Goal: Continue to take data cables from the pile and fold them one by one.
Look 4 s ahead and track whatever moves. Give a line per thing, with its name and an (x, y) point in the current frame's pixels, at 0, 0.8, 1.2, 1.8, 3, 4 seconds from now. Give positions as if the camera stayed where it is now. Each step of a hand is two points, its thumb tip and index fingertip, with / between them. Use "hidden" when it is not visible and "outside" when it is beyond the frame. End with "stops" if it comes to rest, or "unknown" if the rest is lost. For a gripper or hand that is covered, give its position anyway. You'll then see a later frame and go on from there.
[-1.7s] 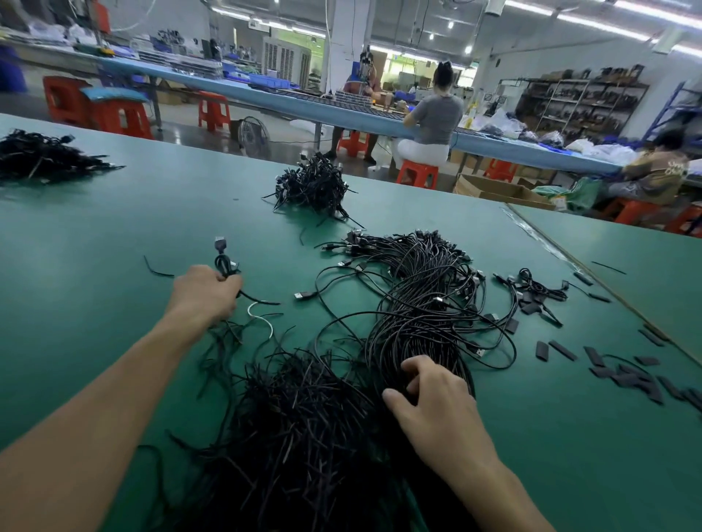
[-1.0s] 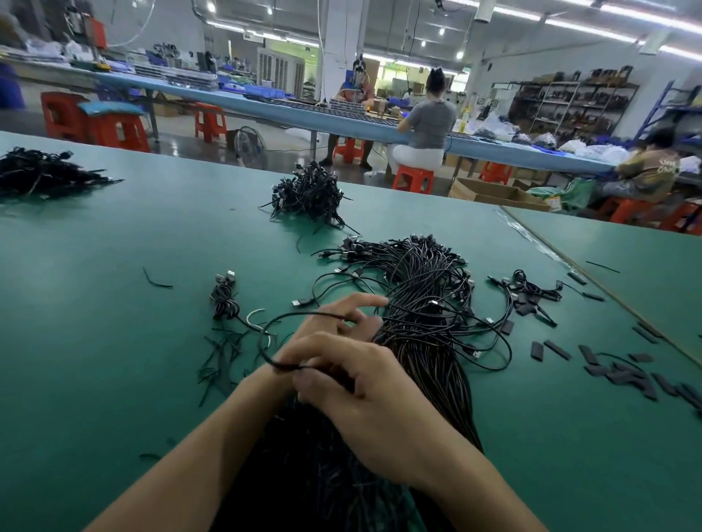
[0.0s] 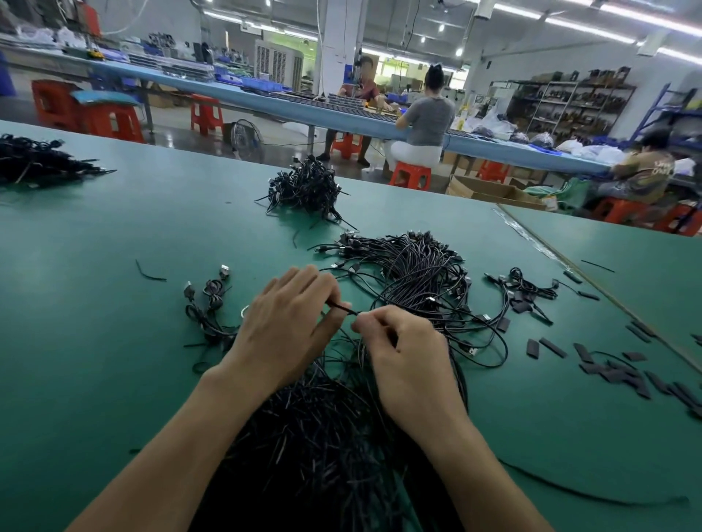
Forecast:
black USB data cable: (346, 310) (369, 314) (315, 344) (369, 320) (324, 316) (364, 336)
left hand: (346, 298)/(331, 305) (359, 280)/(358, 327) (310, 260)/(343, 264) (374, 291)/(375, 374) (327, 256)/(367, 266) (374, 305)/(346, 353)
right hand: (357, 311)/(350, 329) (389, 312)/(382, 325) (322, 351)/(319, 368) (377, 315)/(378, 308) (343, 336)/(336, 353) (359, 339)/(372, 339)

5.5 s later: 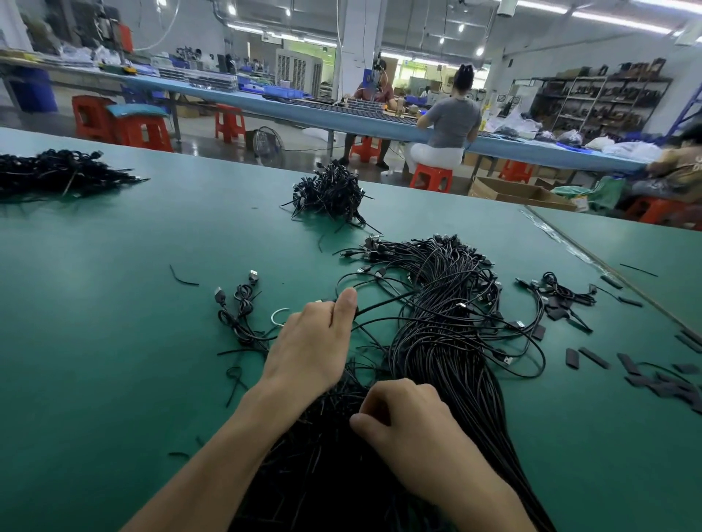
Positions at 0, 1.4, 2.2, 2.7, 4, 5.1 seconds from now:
black USB data cable: (353, 313) (354, 315) (387, 322) (381, 322) (399, 406) (399, 379)
black twist tie: hidden (384, 411) (389, 337) (373, 342) hidden (399, 386)
left hand: (353, 283)/(334, 338) (351, 282)/(337, 342) (380, 284)/(412, 301) (369, 284)/(384, 329) (408, 405)/(393, 406) (401, 388)/(392, 406)
right hand: (348, 407)/(360, 418) (380, 430)/(385, 411) (383, 340)/(395, 341) (372, 348)/(371, 355) (404, 395)/(396, 382) (411, 382)/(404, 382)

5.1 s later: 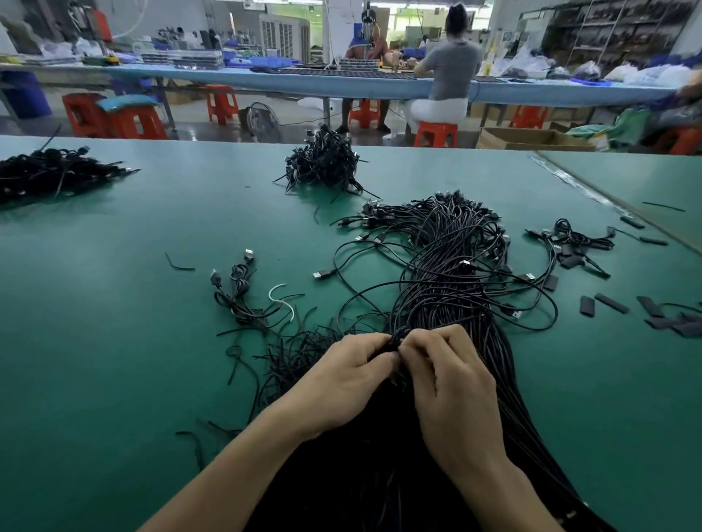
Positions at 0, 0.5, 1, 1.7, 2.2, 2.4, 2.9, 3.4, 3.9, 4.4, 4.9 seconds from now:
black USB data cable: (396, 343) (413, 328) (416, 335) (414, 327) (419, 330) (420, 342) (427, 354) (431, 319) (423, 342) (404, 323) (238, 277)
black twist tie: (397, 350) (410, 347) (411, 341) (408, 346) (409, 341) (411, 340) (414, 339) (418, 338) hidden hidden hidden
left hand: (400, 351)/(392, 371) (409, 344)/(422, 328) (397, 335)/(423, 315) (405, 353)/(415, 312) (414, 340)/(407, 326) (406, 319)/(422, 312) (417, 350)/(446, 332) (407, 333)/(420, 352) (425, 362)/(442, 334) (383, 339)/(434, 326) (256, 298)/(252, 263)
right hand: (407, 345)/(401, 345) (414, 332)/(408, 355) (416, 342)/(405, 343) (408, 340)/(405, 357) (413, 343)/(403, 342) (412, 338)/(399, 351) (427, 334)/(422, 346) (427, 333)/(421, 346) (411, 345)/(393, 345) (423, 337)/(409, 351) (409, 355)/(420, 337)

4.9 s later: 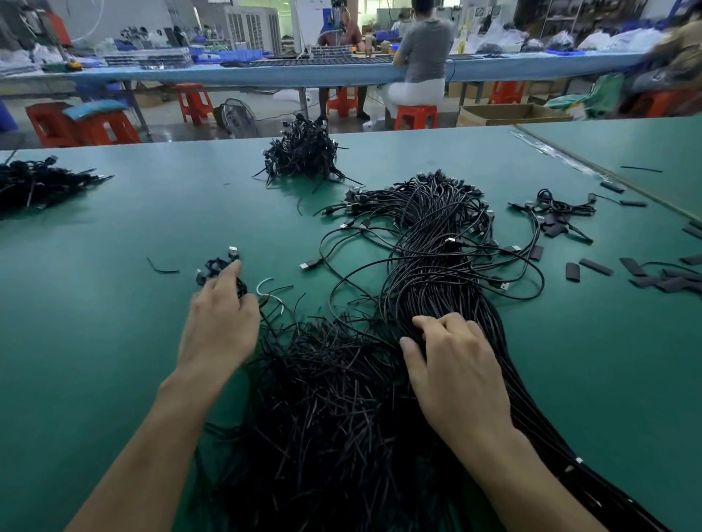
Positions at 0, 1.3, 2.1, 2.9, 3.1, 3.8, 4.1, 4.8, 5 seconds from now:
black USB data cable: (222, 274) (228, 288) stops
black USB data cable: hidden (306, 289) (374, 272) (376, 304) (349, 308) (402, 339) (392, 321) (405, 324) (404, 324)
left hand: (242, 294)/(235, 259) (128, 206)/(151, 247) (354, 272)/(347, 274) (396, 295)/(434, 316) (345, 266)/(367, 251) (406, 305)/(401, 361) (397, 284)/(423, 337) (408, 302)/(397, 356) (408, 290)/(410, 357)
right hand: (400, 335)/(411, 317) (442, 304)/(433, 317) (469, 281)/(429, 307) (400, 316)/(387, 303) (385, 334)/(375, 339) (406, 325)/(420, 327) (417, 308)/(401, 315) (420, 313)/(415, 332) (418, 312)/(413, 329)

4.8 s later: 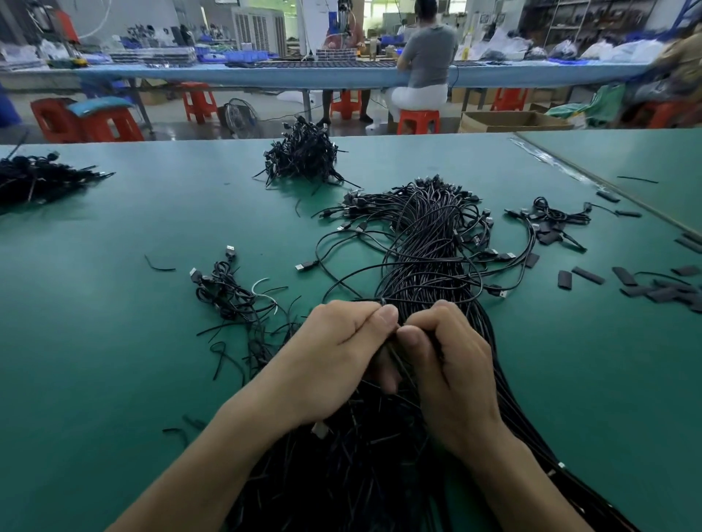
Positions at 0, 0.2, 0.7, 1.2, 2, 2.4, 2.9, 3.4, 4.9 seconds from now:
black USB data cable: (393, 327) (391, 327) (357, 310) (384, 325) (371, 345) (362, 327) (380, 330) (379, 330) (395, 330)
black twist tie: hidden hidden hidden hidden hidden hidden hidden (383, 367) (397, 342)
left hand: (396, 306)/(384, 358) (395, 294)/(396, 359) (366, 276)/(381, 259) (390, 306)/(372, 357) (393, 309)/(416, 348) (378, 292)/(361, 341) (386, 284)/(393, 342) (390, 290)/(376, 354) (394, 292)/(389, 342)
right hand: (407, 317)/(403, 336) (405, 316)/(400, 333) (375, 346)/(363, 338) (387, 330)/(399, 326) (415, 314)/(401, 316) (395, 323)/(387, 317) (384, 329)/(387, 323) (383, 329)/(383, 320) (396, 314)/(392, 322)

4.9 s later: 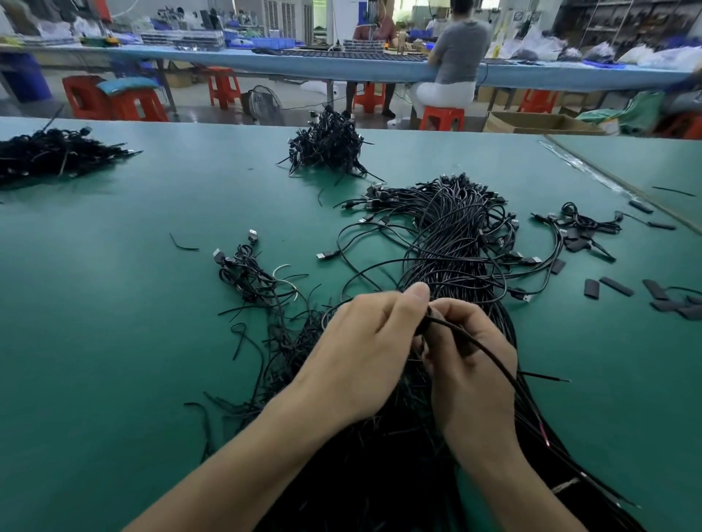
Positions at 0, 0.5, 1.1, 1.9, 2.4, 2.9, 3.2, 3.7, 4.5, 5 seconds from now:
black USB data cable: (423, 324) (398, 305) (390, 334) (384, 353) (388, 349) (417, 319) (426, 306) (429, 312) (434, 300) (423, 325)
black twist tie: (423, 336) (392, 322) (392, 319) hidden hidden (421, 324) (428, 319) stops
left hand: (429, 285)/(416, 335) (397, 263)/(408, 324) (430, 407)/(425, 384) (387, 368)/(390, 375) (391, 364)/(395, 365) (416, 326)/(428, 323) (429, 326)/(430, 299) (418, 318)/(440, 304) (431, 325)/(428, 307) (395, 307)/(440, 301)
right hand: (425, 307)/(419, 315) (396, 328)/(386, 323) (405, 322)/(403, 321) (395, 342)/(383, 342) (404, 338)/(391, 345) (424, 320)/(427, 318) (424, 319)/(436, 313) (432, 323)/(440, 312) (435, 320)/(447, 318) (437, 319)/(455, 322)

